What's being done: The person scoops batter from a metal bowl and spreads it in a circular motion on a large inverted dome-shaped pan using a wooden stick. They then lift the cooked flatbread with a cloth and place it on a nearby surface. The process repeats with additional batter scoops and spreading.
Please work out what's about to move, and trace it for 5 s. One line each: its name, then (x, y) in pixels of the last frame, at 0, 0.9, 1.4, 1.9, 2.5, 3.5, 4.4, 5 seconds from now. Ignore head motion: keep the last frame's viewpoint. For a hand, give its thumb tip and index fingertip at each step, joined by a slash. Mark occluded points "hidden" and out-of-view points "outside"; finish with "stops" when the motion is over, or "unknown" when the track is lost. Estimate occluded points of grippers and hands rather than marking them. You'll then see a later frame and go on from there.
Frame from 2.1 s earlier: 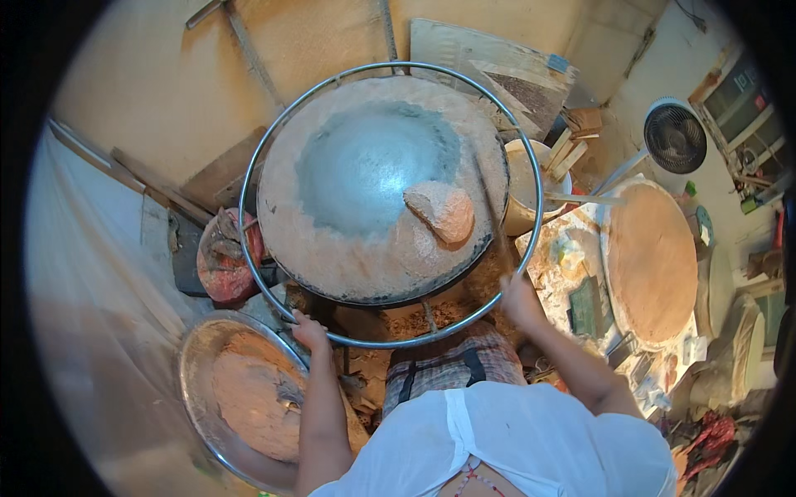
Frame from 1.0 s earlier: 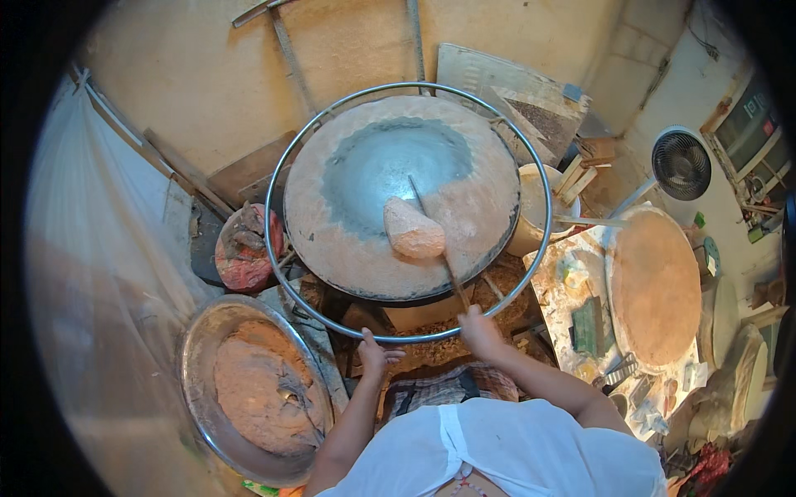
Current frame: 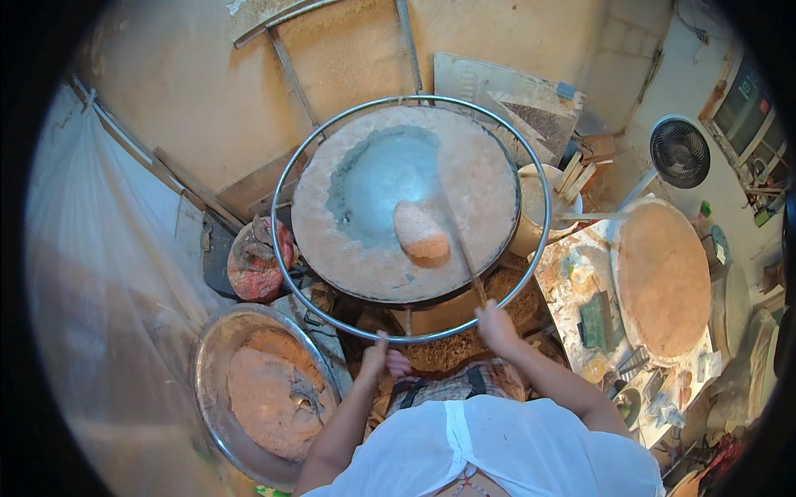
lump of dough: (420, 231) (404, 234) (415, 232) (397, 237) (417, 236) (427, 236) (419, 221) (430, 204)
short dark wooden stick: (461, 246) (431, 249) (439, 262) (421, 250) (435, 270) (447, 259) (440, 230) (447, 228)
left hand: (383, 334)/(399, 355) (370, 329)/(398, 342) (361, 328)/(377, 338) (423, 337)/(440, 360) (414, 328)/(433, 354) (359, 324)/(383, 343) (366, 337)/(401, 348) (368, 340)/(395, 359)
right hand: (472, 314)/(485, 315) (461, 303)/(472, 306) (452, 324)/(465, 328) (448, 305)/(461, 308) (442, 322)/(454, 328) (452, 318)/(462, 328) (462, 289)/(472, 296) (463, 278)/(473, 286)

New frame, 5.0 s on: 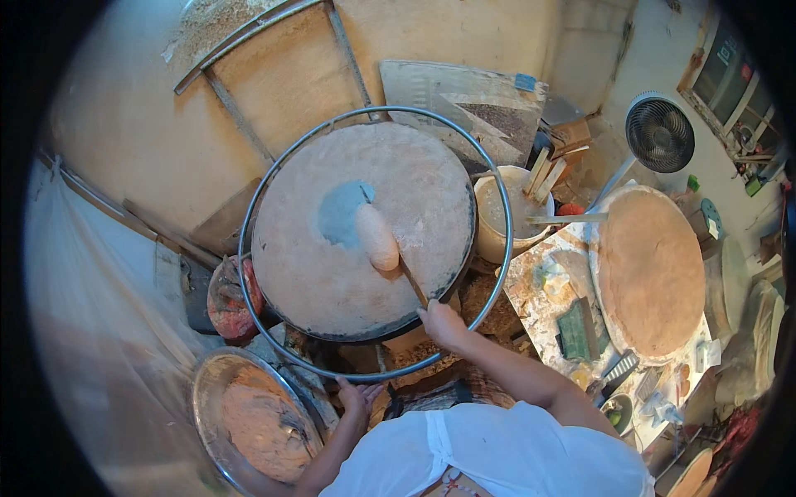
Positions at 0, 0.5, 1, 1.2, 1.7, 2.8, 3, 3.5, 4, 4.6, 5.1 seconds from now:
lump of dough: (377, 237) (375, 227) (369, 221) (359, 226) (359, 224) (351, 237) (342, 239) (342, 238) (317, 262) hidden hidden
short dark wooden stick: (400, 257) (416, 238) (400, 260) (400, 243) (408, 252) (425, 244) (399, 253) (404, 242) (376, 286) (407, 239) (444, 256)
metal ladle: (292, 429) (292, 429) (292, 429) (292, 429) (292, 429) (297, 432) (286, 442) (283, 256) (324, 274) (286, 451) (281, 441)
left hand: (339, 373)/(371, 386) (405, 365)/(424, 386) (416, 357)/(440, 376) (433, 359)/(444, 374) (288, 440)/(281, 444) (322, 456)/(320, 457) (293, 473)/(290, 481) (297, 311)/(314, 323) (332, 298)/(334, 311) (296, 457)/(299, 465) (348, 353)/(358, 357)
right hand: (421, 309)/(434, 314) (437, 295)/(451, 297) (427, 304)/(439, 305) (439, 284)/(447, 288) (429, 306)/(439, 307) (433, 304)/(448, 308) (418, 311)/(433, 312) (431, 296)/(447, 298) (408, 341)/(423, 342) (439, 297)/(453, 300) (472, 322)/(484, 334)

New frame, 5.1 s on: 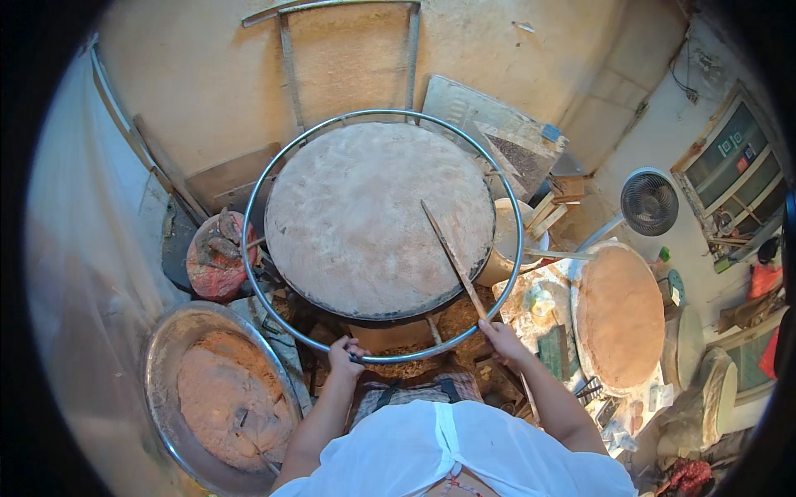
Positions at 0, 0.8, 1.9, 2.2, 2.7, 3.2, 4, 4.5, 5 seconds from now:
short dark wooden stick: (454, 262) (453, 196) (533, 310) (542, 255) stops
long pale wooden stick: (558, 255) (558, 255) (558, 255) (559, 254) (530, 279) (531, 322) (498, 262) (477, 242) (453, 304)
left hand: (341, 336)/(351, 342) (271, 312)/(282, 323) (303, 347)/(319, 355) (377, 399)/(375, 415) (363, 404)/(356, 415) (413, 364)/(403, 380) (502, 242)/(495, 224) (480, 223)/(471, 212) (451, 285)/(444, 269)
right hand: (479, 322)/(483, 337) (478, 236)/(487, 243) (535, 354)/(542, 356) (559, 257)/(560, 262) (545, 282)/(548, 286) (535, 375)/(536, 379) (540, 338)/(541, 349) (546, 303)/(547, 317) (509, 383)/(510, 396)

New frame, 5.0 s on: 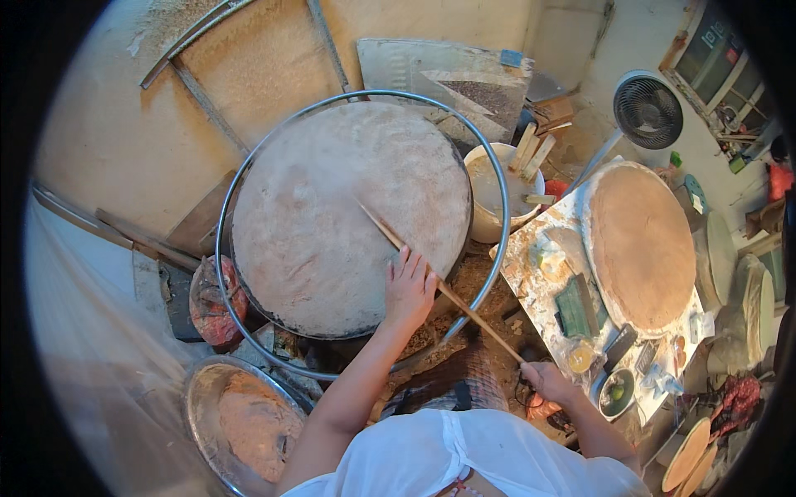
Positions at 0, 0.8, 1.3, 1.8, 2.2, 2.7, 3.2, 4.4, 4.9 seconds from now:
long pale wooden stick: (445, 288) (456, 306) (432, 340) (460, 311) (449, 332) (446, 240) (417, 323) (484, 271) (394, 277)
left hand: (431, 276)/(421, 257) (450, 298)/(441, 274) (417, 346)/(414, 323) (455, 303)/(448, 281) (442, 336)/(439, 311) (435, 218)/(423, 209) (402, 323)/(392, 302) (481, 263)/(472, 242) (375, 259)/(369, 248)
right hand: (523, 368)/(528, 377) (517, 395)/(520, 406) (504, 416)/(519, 418) (517, 404)/(517, 415) (509, 416)/(518, 423) (518, 315)/(529, 340) (500, 393)/(511, 398) (520, 373)/(522, 386) (467, 355)/(481, 372)

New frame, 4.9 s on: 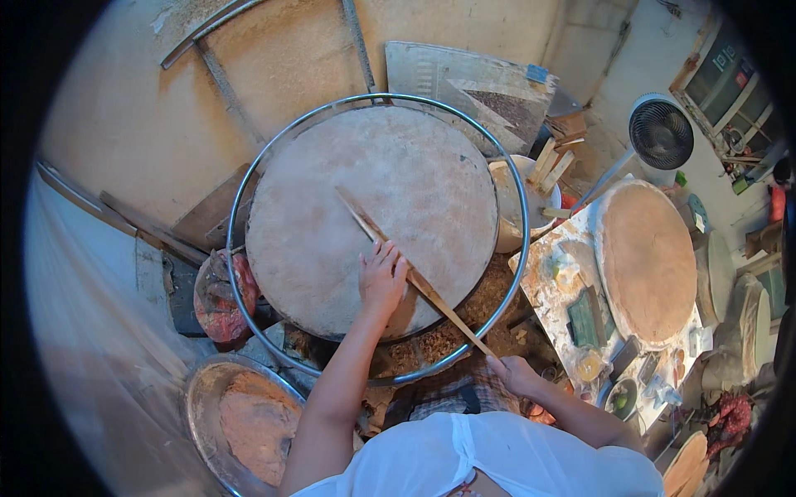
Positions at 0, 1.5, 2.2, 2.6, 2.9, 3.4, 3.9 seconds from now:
long pale wooden stick: (419, 281) (450, 292) (405, 217) (360, 318) (442, 262) (560, 257) (543, 244)
left hand: (402, 262)/(395, 251) (455, 282)/(445, 253) (396, 197)/(381, 191) (338, 314)/(324, 300) (368, 391)/(368, 392) (415, 385)/(410, 399) (443, 395)/(441, 403)
right hand: (489, 360)/(499, 377) (499, 382)/(505, 379) (488, 286)/(477, 258) (458, 371)/(440, 344) (478, 377)/(482, 361) (572, 248)/(559, 252) (566, 256)/(563, 261)

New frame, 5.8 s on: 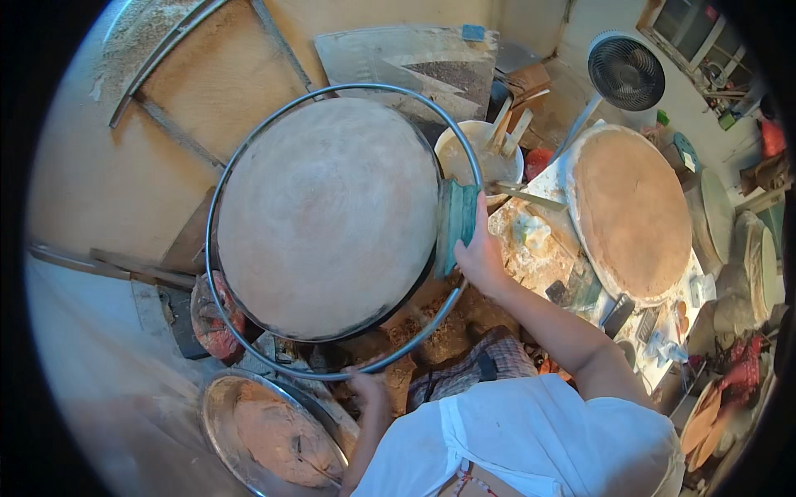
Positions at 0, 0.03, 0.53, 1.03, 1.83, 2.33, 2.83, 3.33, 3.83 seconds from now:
round griddle with steel ring handle: (330, 219) (331, 218) (325, 220) (329, 219) (325, 220) (325, 221) (325, 221) (316, 226) (307, 229)
green flat scraper: (456, 225) (459, 222) (439, 226) (434, 243) (425, 224) (403, 257) (404, 272) (404, 288) (404, 303)
left hand: (337, 373)/(358, 363) (363, 366)/(383, 362) (392, 389)/(404, 392) (249, 355)/(269, 354) (321, 381)/(341, 381) (399, 371)/(409, 378) (362, 385)/(384, 390) (282, 353)/(296, 360) (312, 321)/(306, 313)
right hand: (465, 245)/(487, 198) (468, 239)/(490, 194) (448, 239)/(469, 192) (441, 255)/(455, 205) (430, 238)/(434, 188) (393, 271)/(406, 220) (369, 288)/(370, 290) (353, 298)/(356, 284) (403, 295)/(410, 256)

